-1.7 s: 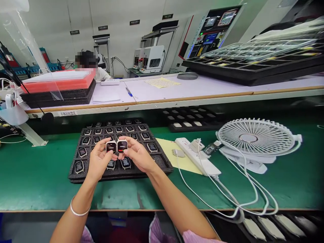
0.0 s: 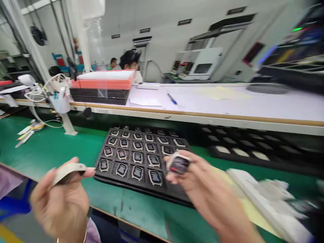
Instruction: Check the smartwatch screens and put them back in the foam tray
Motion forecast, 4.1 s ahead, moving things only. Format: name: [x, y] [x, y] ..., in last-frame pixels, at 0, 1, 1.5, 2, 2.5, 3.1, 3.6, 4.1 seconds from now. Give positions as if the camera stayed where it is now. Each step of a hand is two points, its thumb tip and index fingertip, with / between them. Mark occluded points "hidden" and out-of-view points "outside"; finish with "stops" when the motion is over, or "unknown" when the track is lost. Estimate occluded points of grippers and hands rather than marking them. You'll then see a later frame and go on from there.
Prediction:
silver smartwatch: hidden [181, 184] [180, 185] [175, 179] [87, 197] [33, 181] [36, 180] hidden
silver smartwatch: [179, 164] [205, 190] [207, 191] [204, 184] [112, 195] [49, 185] stops
black foam tray of smartwatches: [142, 159] [142, 159] [150, 158] [151, 159] [78, 168] [47, 158] [55, 158] [55, 158]
black foam tray of smartwatches: hidden hidden hidden [141, 185] [141, 185] [141, 185] [141, 185] [148, 172]
right hand: [186, 166]/[176, 158] [215, 198]/[203, 177] [214, 174]/[200, 169] [198, 162]/[194, 158] [115, 172]/[118, 156] [59, 171]/[72, 161] [185, 171]/[187, 165] [205, 197]/[200, 199]

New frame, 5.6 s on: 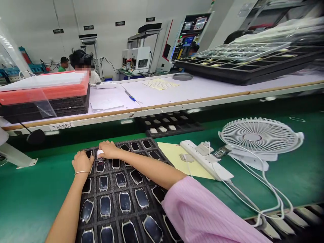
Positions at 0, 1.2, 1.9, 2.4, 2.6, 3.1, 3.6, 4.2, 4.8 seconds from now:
silver smartwatch: [88, 155] [110, 156] [111, 160] stops
silver smartwatch: [100, 154] [120, 152] [121, 157] stops
left hand: [90, 155]/[85, 153] [114, 156]/[112, 151] [116, 161]/[113, 153] stops
right hand: [97, 156]/[99, 151] [122, 152]/[117, 147] [126, 157]/[118, 152] stops

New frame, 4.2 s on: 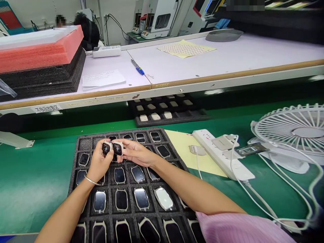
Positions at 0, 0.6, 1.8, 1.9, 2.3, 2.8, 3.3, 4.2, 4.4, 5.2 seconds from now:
silver smartwatch: [117, 148] [117, 149] [121, 143] stops
right hand: [122, 151]/[113, 142] [122, 151]/[112, 142] [121, 147]/[118, 137] [122, 148]/[118, 138] [121, 147]/[118, 139] [121, 149]/[118, 139] [121, 145]/[119, 138] stops

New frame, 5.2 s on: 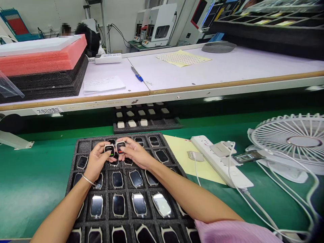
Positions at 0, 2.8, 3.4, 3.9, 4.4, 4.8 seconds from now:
silver smartwatch: [109, 151] [107, 162] [75, 225] [94, 181] [104, 159] [109, 148]
silver smartwatch: [121, 147] [141, 159] [185, 203] [165, 183] [150, 170] [129, 146]
left hand: [113, 150]/[110, 144] [115, 170]/[109, 143] [97, 237]/[96, 177] unknown
right hand: [119, 149]/[117, 142] [151, 172]/[131, 142] [185, 186]/[144, 166] unknown

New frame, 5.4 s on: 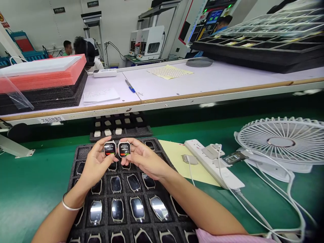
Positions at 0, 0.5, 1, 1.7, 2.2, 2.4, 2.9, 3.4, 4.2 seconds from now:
silver smartwatch: [110, 148] [115, 152] [113, 149] [93, 84] [81, 54] [77, 45] [98, 103] [108, 147] [111, 150]
silver smartwatch: [125, 149] [127, 150] [125, 149] [114, 81] [111, 43] [110, 30] [119, 98] [120, 146] [122, 147]
left hand: [117, 154]/[111, 138] [115, 152]/[114, 141] [112, 151]/[113, 137] [98, 92]/[90, 63] [98, 69]/[77, 18] [96, 62]/[73, 6] [109, 112]/[96, 83] [114, 151]/[109, 136] [112, 153]/[111, 140]
right hand: [125, 157]/[121, 142] [123, 153]/[122, 144] [123, 156]/[121, 143] [116, 69]/[111, 67] [113, 63]/[105, 22] [113, 56]/[103, 9] [120, 112]/[114, 86] [121, 150]/[117, 139] [122, 154]/[118, 142]

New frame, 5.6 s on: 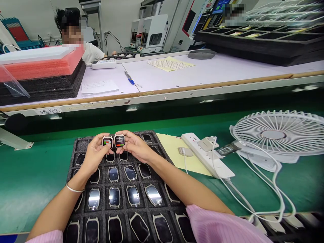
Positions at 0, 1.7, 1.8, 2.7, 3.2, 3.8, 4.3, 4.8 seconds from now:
silver smartwatch: [107, 142] hidden [97, 139] [111, 143] [111, 145] [110, 148] [109, 147] [109, 145]
silver smartwatch: [119, 140] hidden [156, 134] [124, 140] stops

